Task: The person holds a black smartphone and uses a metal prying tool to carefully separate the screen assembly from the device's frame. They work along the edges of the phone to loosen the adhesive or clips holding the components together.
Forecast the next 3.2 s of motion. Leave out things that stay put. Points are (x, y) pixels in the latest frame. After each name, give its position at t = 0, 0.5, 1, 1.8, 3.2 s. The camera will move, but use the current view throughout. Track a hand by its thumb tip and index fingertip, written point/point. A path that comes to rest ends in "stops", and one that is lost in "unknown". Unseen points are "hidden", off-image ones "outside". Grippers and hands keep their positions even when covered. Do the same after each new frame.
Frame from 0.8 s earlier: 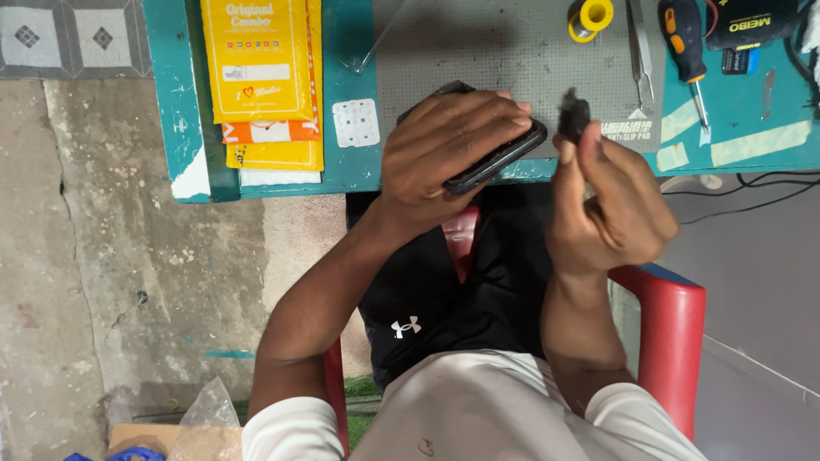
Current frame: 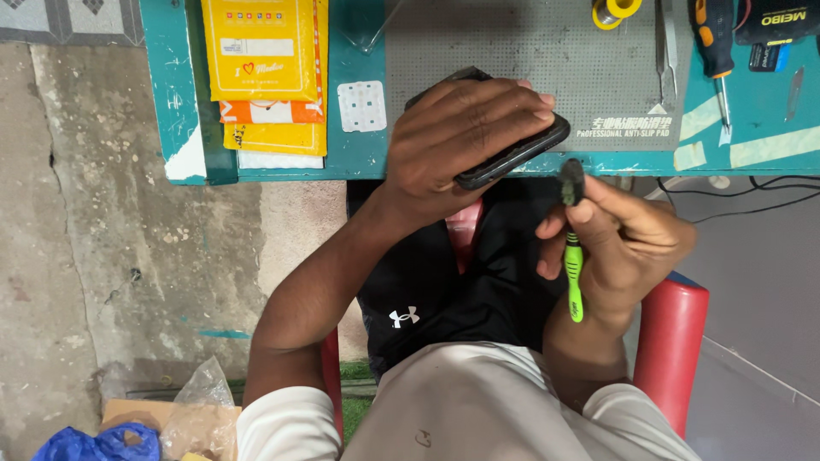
black smartphone: (510, 151) (510, 152) (508, 153) (507, 150) (498, 177)
green-handled brush with black head: (573, 211) (598, 175) (571, 142) (581, 149) (553, 163)
left hand: (540, 154)/(546, 109) (541, 155)/(548, 114) (539, 153)/(547, 111) (534, 148)/(544, 110) (522, 171)/(532, 144)
right hand: (580, 200)/(581, 171) (594, 171)/(616, 155) (563, 154)/(587, 149) (569, 161)/(587, 151) (557, 178)/(573, 170)

